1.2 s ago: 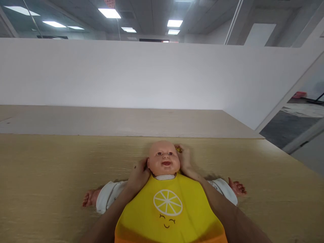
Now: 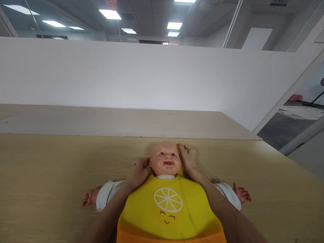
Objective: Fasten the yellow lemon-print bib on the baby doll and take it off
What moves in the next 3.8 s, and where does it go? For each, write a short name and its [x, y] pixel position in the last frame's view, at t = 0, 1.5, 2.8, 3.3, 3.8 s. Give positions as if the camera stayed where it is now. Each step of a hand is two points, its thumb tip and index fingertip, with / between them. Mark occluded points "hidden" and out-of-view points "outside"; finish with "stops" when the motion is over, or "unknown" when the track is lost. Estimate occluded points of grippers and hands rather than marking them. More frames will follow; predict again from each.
yellow lemon-print bib: [169, 205] [168, 203] [227, 139] [222, 151] hidden
left hand: [151, 167]/[156, 164] [152, 173]/[155, 157] [146, 167]/[152, 164] stops
right hand: [180, 146]/[177, 146] [157, 177]/[157, 176] [253, 83]/[254, 86] [243, 119]/[245, 121] unknown

